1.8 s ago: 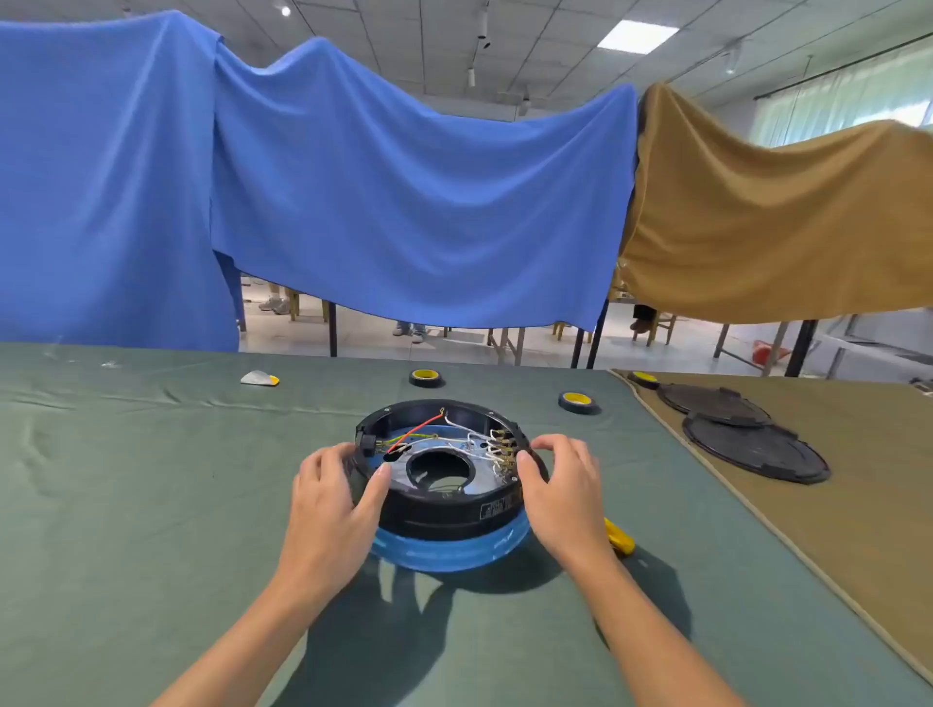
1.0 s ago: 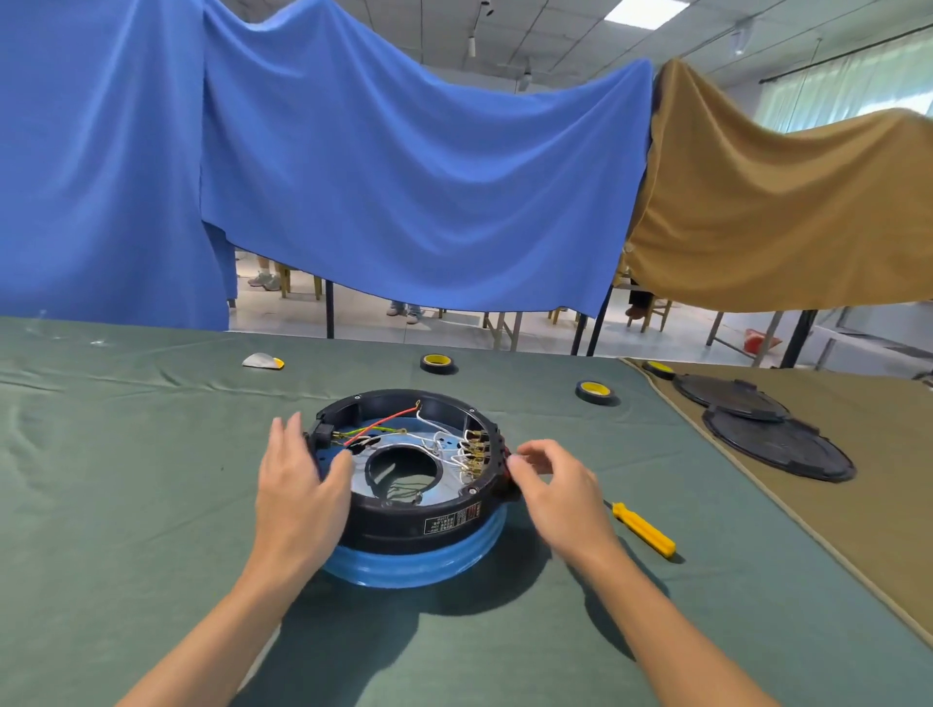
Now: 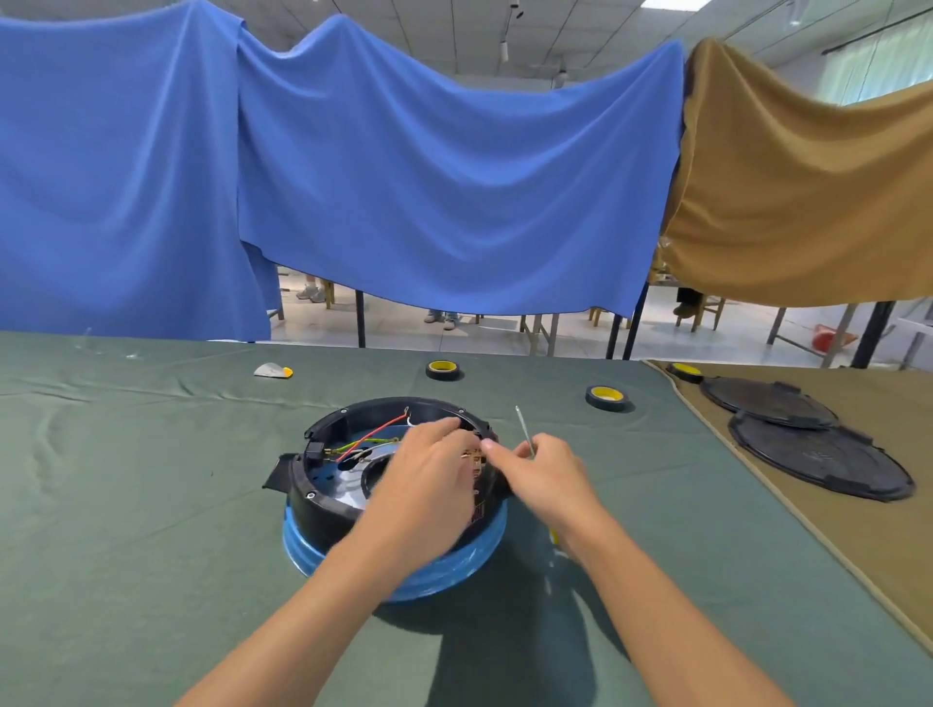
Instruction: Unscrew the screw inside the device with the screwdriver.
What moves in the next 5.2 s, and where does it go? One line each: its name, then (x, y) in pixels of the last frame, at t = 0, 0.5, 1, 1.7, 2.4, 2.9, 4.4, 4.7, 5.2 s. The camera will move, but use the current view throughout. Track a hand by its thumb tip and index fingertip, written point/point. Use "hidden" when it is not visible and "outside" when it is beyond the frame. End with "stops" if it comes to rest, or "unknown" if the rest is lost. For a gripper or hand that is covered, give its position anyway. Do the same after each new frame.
round black and blue device: (382, 493) (405, 528) (408, 562) (409, 540) (408, 494) stops
yellow-handled screwdriver: (534, 458) (535, 471) (554, 505) (589, 457) (552, 460) (546, 451) (542, 456) (547, 460) (541, 464)
left hand: (465, 448)/(479, 433) (453, 472)/(411, 421) (496, 477)/(466, 427) (549, 577)/(491, 465) (491, 532)/(484, 453) (481, 512)/(420, 528) (477, 504)/(420, 520) stops
right hand: (484, 435)/(512, 464) (490, 470)/(493, 476) (504, 507)/(507, 500) (569, 458)/(562, 458) (529, 455)/(525, 468) (522, 444)/(520, 455) (520, 462)/(523, 480) (514, 471)/(517, 484) (510, 445)/(531, 482)

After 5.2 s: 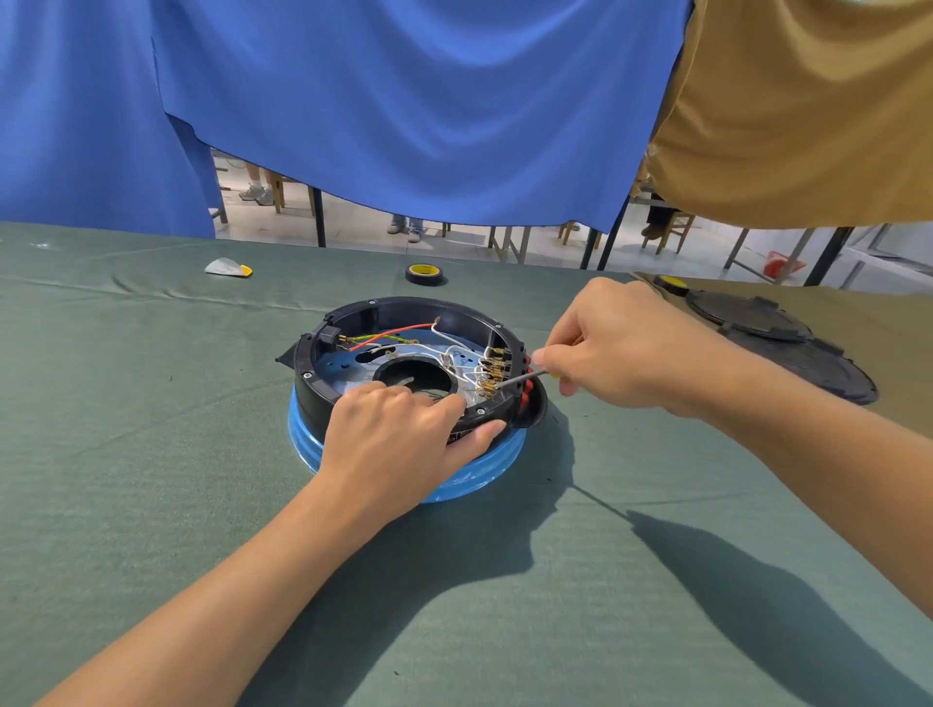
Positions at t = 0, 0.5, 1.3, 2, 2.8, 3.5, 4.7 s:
round black and blue device: (411, 394) (411, 393) (409, 394) (408, 394) (410, 396) (409, 395) (423, 445)
yellow-handled screwdriver: (548, 369) (546, 379) (552, 373) (549, 372) (552, 368) (566, 365) (601, 377)
left hand: (488, 406)/(422, 427) (490, 407)/(423, 427) (488, 408)/(421, 430) (487, 407)/(422, 430) (491, 409)/(424, 430) (491, 415)/(434, 419) (488, 399)/(493, 398)
right hand: (531, 344)/(552, 384) (537, 352)/(560, 399) (540, 350)/(548, 384) (531, 363)/(547, 393) (531, 377)/(542, 382) (538, 364)/(553, 375) (572, 381)/(573, 386)

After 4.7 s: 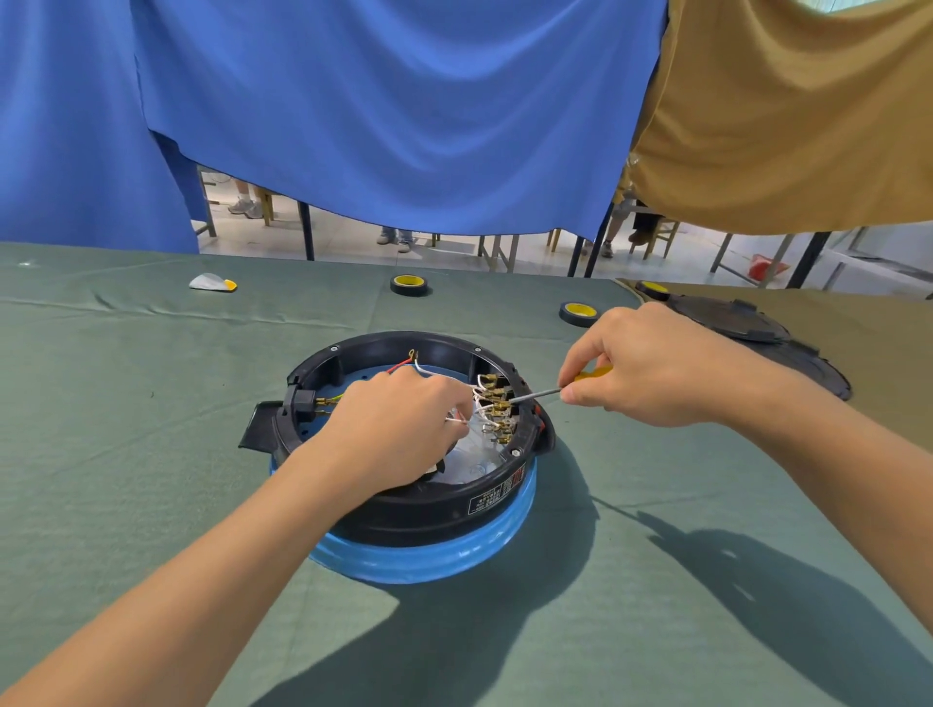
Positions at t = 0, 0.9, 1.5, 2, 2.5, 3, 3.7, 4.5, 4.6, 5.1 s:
round black and blue device: (404, 455) (401, 458) (403, 455) (402, 454) (404, 454) (401, 455) (399, 445) (395, 444) (394, 441) (381, 420)
yellow-handled screwdriver: (574, 383) (572, 382) (561, 377) (546, 373) (546, 390) (555, 387) (547, 382) (531, 374) (547, 367) (558, 369)
left hand: (467, 407)/(472, 406) (487, 408)/(451, 420) (515, 435)/(487, 375) (517, 438)/(487, 377) (515, 434)/(486, 375) (512, 454)/(451, 389) (503, 449)/(451, 374) (500, 499)/(456, 461) (486, 499)/(448, 460) (480, 433)/(408, 442)
right hand: (547, 387)/(549, 393) (547, 388)/(547, 391) (544, 378)/(543, 387) (530, 364)/(542, 377) (534, 380)/(544, 386) (542, 376)/(549, 390) (535, 373)/(544, 391) (527, 362)/(550, 377) (534, 365)/(546, 379) (534, 375)/(534, 377)

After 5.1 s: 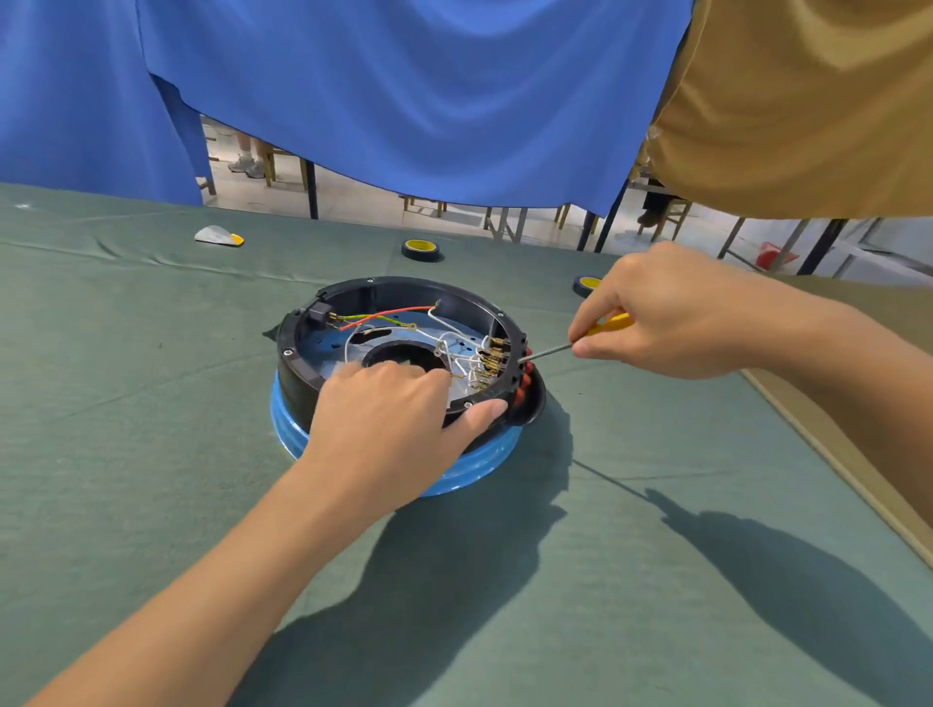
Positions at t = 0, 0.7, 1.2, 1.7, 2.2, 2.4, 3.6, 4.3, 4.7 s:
yellow-handled screwdriver: (586, 335) (543, 327) (539, 341) (551, 335) (544, 347) (547, 351) (538, 357) (541, 342) (560, 345)
left hand: (504, 397)/(426, 404) (488, 386)/(421, 417) stops
right hand: (562, 340)/(560, 343) (528, 332)/(525, 341) (526, 331)/(535, 344) (533, 339)/(537, 349) (531, 338)/(550, 358) (535, 347)/(554, 367) (534, 342)/(590, 354) (532, 345)/(551, 354) (539, 353)/(569, 369)

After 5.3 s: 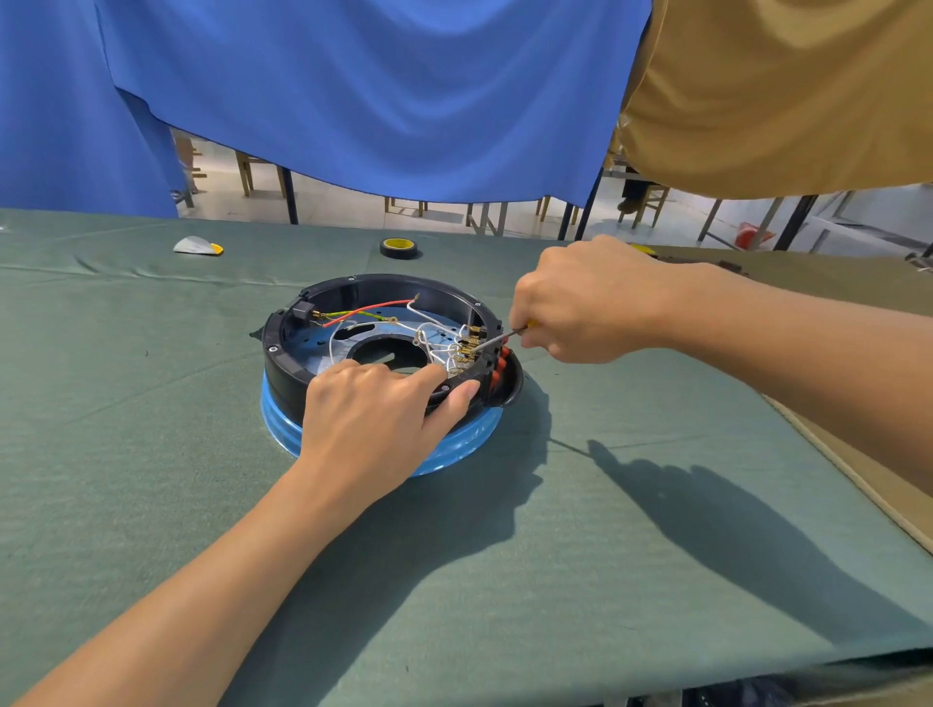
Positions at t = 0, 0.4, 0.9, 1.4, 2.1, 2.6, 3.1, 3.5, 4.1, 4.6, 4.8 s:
yellow-handled screwdriver: (520, 329) (517, 331) (521, 308) (445, 331) (568, 264) (603, 341) (547, 308) (525, 305) (512, 306) (518, 303) (509, 318)
short white wire with brass terminals: hidden hidden hidden hidden (540, 307) (584, 390) stops
left hand: (464, 371)/(409, 400) (464, 373)/(412, 397) (463, 372)/(405, 401) (461, 374)/(412, 397) (467, 373)/(409, 404) (494, 357)/(441, 378) (480, 378)/(465, 345) (457, 399)/(445, 357) (456, 397)/(445, 368) stops
right hand: (515, 327)/(556, 335) (531, 319)/(548, 330) (504, 312)/(506, 313) (444, 347)/(445, 347) (546, 308)/(556, 316) (577, 340)/(614, 357) (528, 311)/(531, 317) (514, 299)/(519, 309) (507, 303)/(507, 309) (506, 323)/(504, 319) (495, 308)/(520, 325)

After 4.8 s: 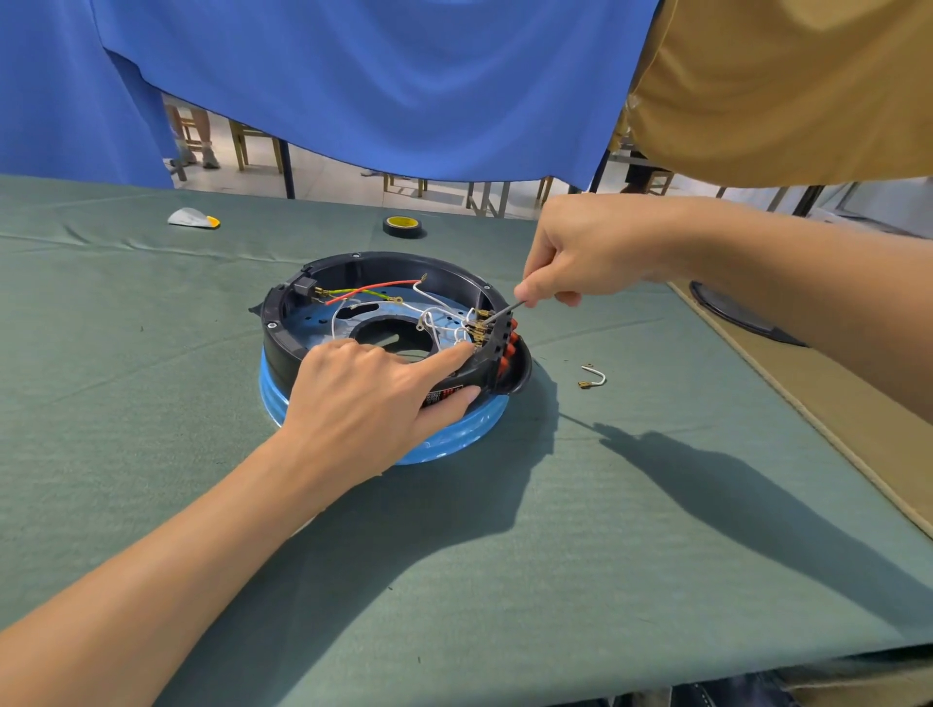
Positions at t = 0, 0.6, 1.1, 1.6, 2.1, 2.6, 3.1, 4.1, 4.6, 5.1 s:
round black and blue device: (388, 356) (389, 355) (406, 359) (415, 363) (415, 361) (414, 362) (416, 361) (417, 359) (419, 362) (409, 363)
yellow-handled screwdriver: (525, 300) (527, 284) (559, 281) (566, 291) (547, 295) (535, 289) (565, 283) (552, 277) (577, 283) (562, 288)
left hand: (468, 377)/(458, 351) (469, 377)/(456, 351) (496, 381)/(476, 358) (513, 372)/(488, 355) (514, 370)/(488, 355) (513, 370)/(487, 358) (515, 368)/(486, 358) (517, 371)/(489, 358) (548, 374)/(497, 364) (508, 384)/(501, 332)
right hand: (510, 290)/(536, 308) (515, 298)/(513, 299) (538, 287)/(551, 293) (546, 290)/(548, 296) (537, 288)/(542, 293) (536, 284)/(561, 271) (551, 283)/(568, 296) (537, 276)/(543, 291) (561, 284)/(565, 291) (550, 285)/(546, 293)

